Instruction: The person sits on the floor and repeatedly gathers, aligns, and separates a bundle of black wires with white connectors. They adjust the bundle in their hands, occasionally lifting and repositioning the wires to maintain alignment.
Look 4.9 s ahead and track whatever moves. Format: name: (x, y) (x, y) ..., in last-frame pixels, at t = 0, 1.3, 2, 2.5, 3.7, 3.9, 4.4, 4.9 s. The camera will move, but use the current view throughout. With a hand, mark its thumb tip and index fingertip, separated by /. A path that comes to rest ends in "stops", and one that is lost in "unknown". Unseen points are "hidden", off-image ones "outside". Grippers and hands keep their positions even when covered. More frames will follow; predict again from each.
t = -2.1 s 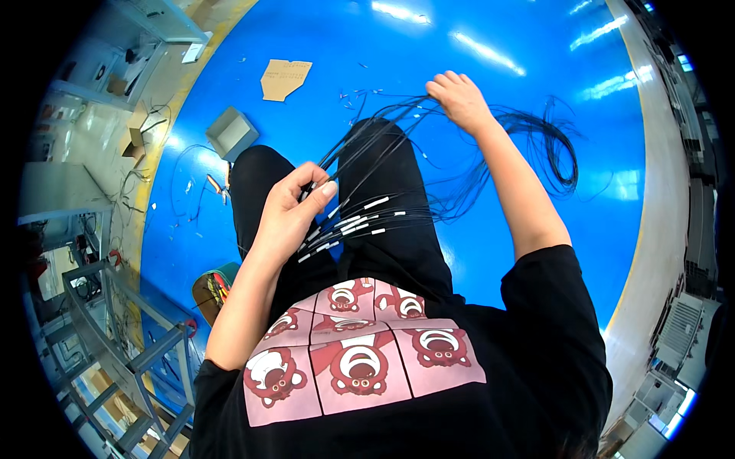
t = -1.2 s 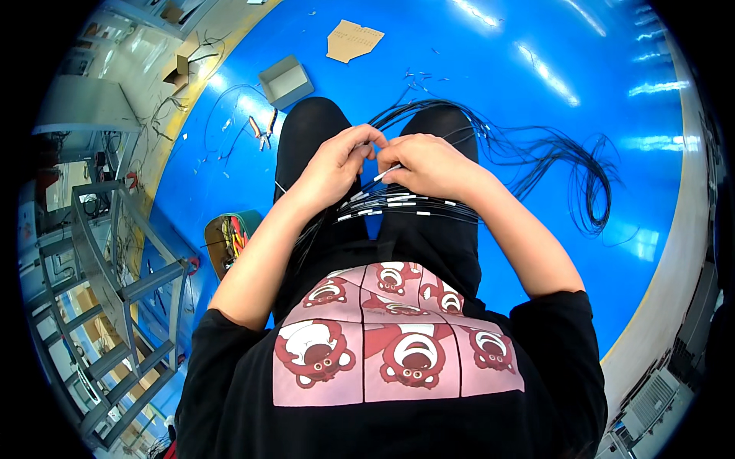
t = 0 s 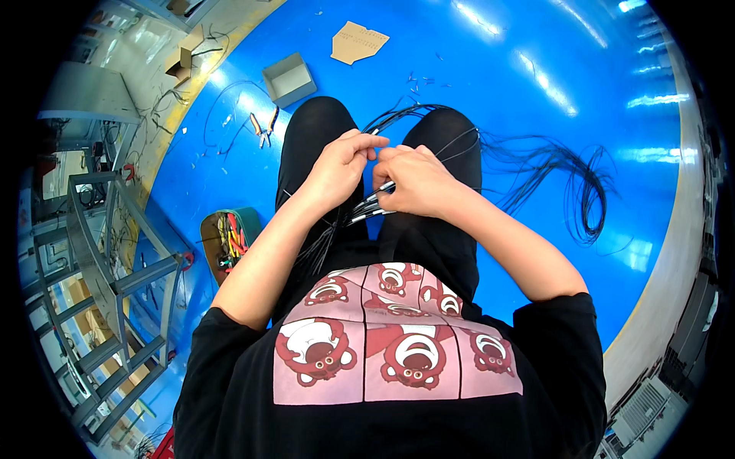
bundle of black wires with white sleeves: (419, 109) (424, 121) (418, 121) (419, 113) (445, 108) (456, 99) (456, 117) (468, 118)
left hand: (363, 153)/(383, 143) (403, 176)/(399, 177) (402, 179)/(394, 178) (391, 163)/(389, 170) (397, 145)/(388, 156) (371, 130)/(362, 136) (344, 149)/(342, 155) (340, 142)/(343, 146)
right hand: (387, 198)/(386, 192) (450, 151)/(427, 156) (422, 179)/(421, 173) (416, 161)/(410, 155) (473, 121)/(473, 122) (490, 126)/(489, 129) (498, 140)/(485, 138) (505, 123)/(490, 111)

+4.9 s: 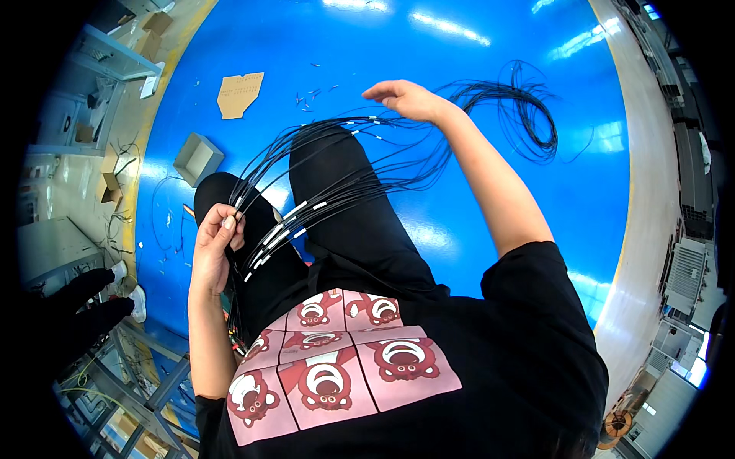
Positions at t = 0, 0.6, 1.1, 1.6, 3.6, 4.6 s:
bundle of black wires with white sleeves: (333, 124) (309, 109) (280, 170) (282, 176) (282, 177) (273, 163)
left hand: (232, 216)/(237, 217) (217, 199)/(221, 184) (262, 219)/(274, 215) (287, 238)/(286, 232) (287, 223)/(282, 232) (258, 207)/(262, 213)
right hand: (386, 101)/(366, 97) (410, 216)/(416, 229) (341, 218)/(336, 213) (330, 231)/(329, 228) (297, 219)/(307, 220) (293, 201)/(288, 197)

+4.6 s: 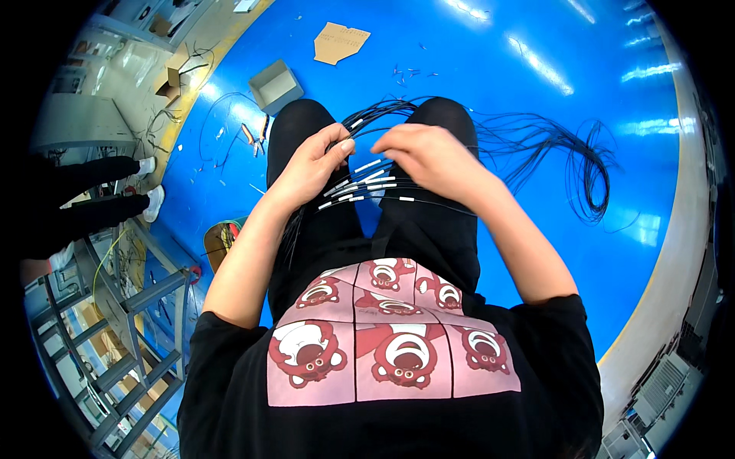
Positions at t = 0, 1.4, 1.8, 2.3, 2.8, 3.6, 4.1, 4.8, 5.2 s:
bundle of black wires with white sleeves: (388, 109) (388, 109) (384, 119) (385, 120) (401, 111) (462, 116) (388, 108) (375, 106) (374, 108)
left hand: (352, 144)/(351, 153) (361, 149)/(365, 134) (360, 168)/(366, 139) (363, 175)/(368, 142) (360, 168)/(359, 134) (331, 158)/(339, 131) (343, 149)/(349, 115) (343, 142)/(342, 132) (342, 141)/(342, 132)
right hand: (395, 152)/(389, 147) (388, 167)/(391, 167) (374, 169)/(380, 167) (399, 155)/(400, 155) (432, 137)/(437, 146) (553, 117)/(554, 120) (424, 117)/(423, 111) (360, 141)/(358, 142) (362, 162)/(355, 161)

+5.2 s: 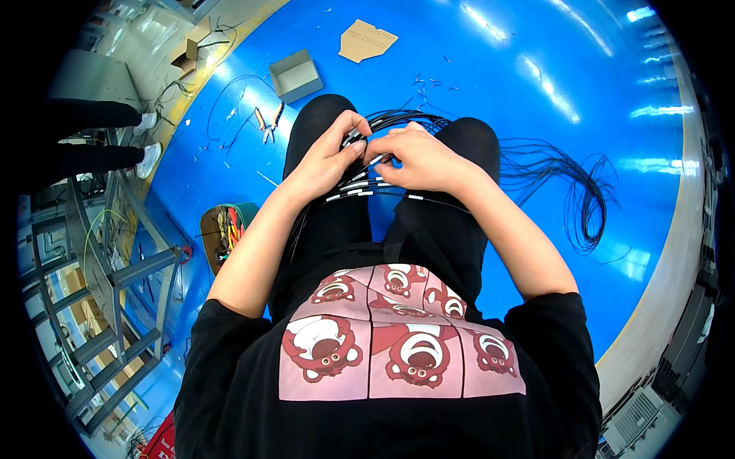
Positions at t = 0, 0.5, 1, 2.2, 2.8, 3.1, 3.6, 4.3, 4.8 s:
bundle of black wires with white sleeves: (402, 117) (399, 115) (404, 116) (404, 121) (413, 123) (390, 132) (398, 132) (493, 88) (442, 119)
left hand: (366, 144)/(366, 135) (363, 143)/(363, 135) (357, 143)/(359, 135) (371, 152)/(375, 145) (375, 163)/(366, 165) (378, 168)/(369, 166) (380, 168)/(370, 167) (343, 87)/(337, 106) (373, 158)/(355, 168)
right hand: (381, 168)/(375, 166) (386, 160)/(383, 154) (366, 178)/(363, 171) (415, 161)/(406, 154) (384, 176)/(381, 165) (405, 152)/(406, 150) (410, 151)/(412, 150) (531, 107)/(527, 111) (475, 150)/(474, 142)

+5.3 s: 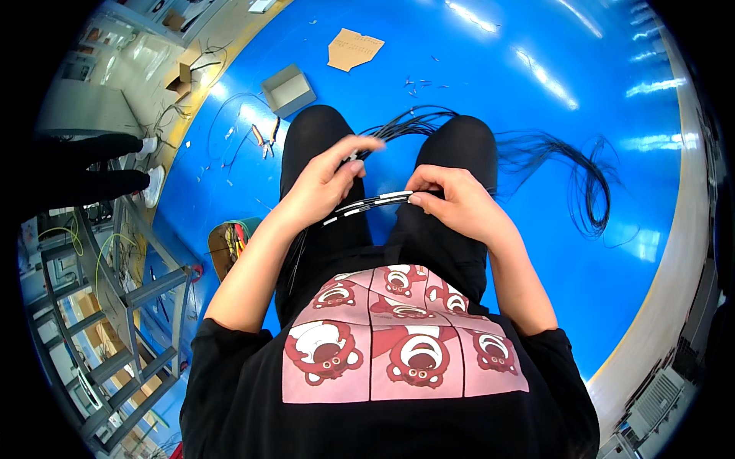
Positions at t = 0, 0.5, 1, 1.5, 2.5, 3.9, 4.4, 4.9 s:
bundle of black wires with white sleeves: (402, 126) (398, 138) (395, 138) (400, 130) (424, 129) (422, 128) (429, 130) (420, 129)
left hand: (360, 165)/(378, 158) (373, 186)/(362, 185) (374, 180)/(363, 184) (361, 171)/(355, 170) (374, 166)/(361, 175) (350, 140)/(326, 167) (355, 156)/(336, 181) (356, 157)/(352, 179)
right hand: (415, 198)/(415, 194) (394, 176)/(397, 174) (388, 191)/(389, 181) (357, 192)/(355, 188) (437, 157)/(440, 166) (588, 216)/(589, 217) (567, 184)/(567, 179) (393, 180)/(393, 174)

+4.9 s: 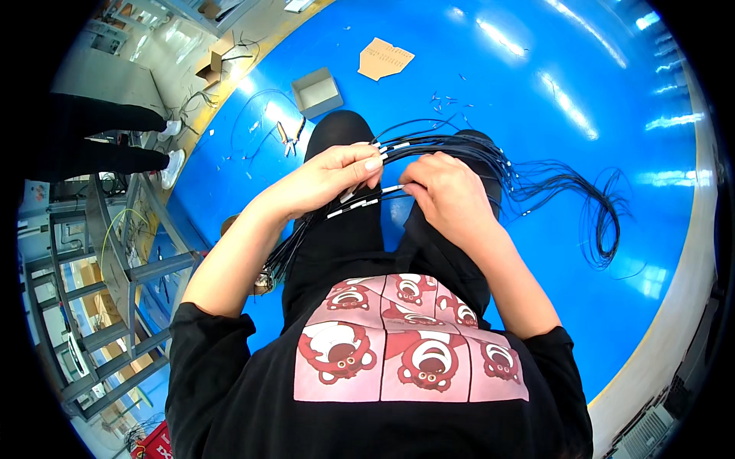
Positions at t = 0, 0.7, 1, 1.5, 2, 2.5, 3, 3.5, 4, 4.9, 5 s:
bundle of black wires with white sleeves: (442, 142) (440, 143) (452, 142) (422, 153) (495, 139) (471, 123) (477, 138) (493, 140) (530, 134) (451, 169) (448, 163)
left hand: (380, 162)/(374, 184) (384, 161)/(388, 178) (388, 161)/(389, 178) (402, 188)/(390, 185) (359, 110)/(364, 118) (394, 132)/(384, 156) (408, 162)/(393, 174) (402, 173)/(403, 174) (384, 131)/(386, 112) (303, 194)/(298, 181) (305, 197)/(300, 183)
right hand: (412, 189)/(413, 184) (407, 190)/(410, 185) (427, 197)/(429, 200) (435, 178)/(439, 183) (550, 194)/(550, 191) (561, 203)/(558, 198) (387, 188)/(379, 191) (394, 188)/(398, 177) (525, 160)/(528, 159) (481, 229)/(449, 228) (479, 217)/(442, 213)

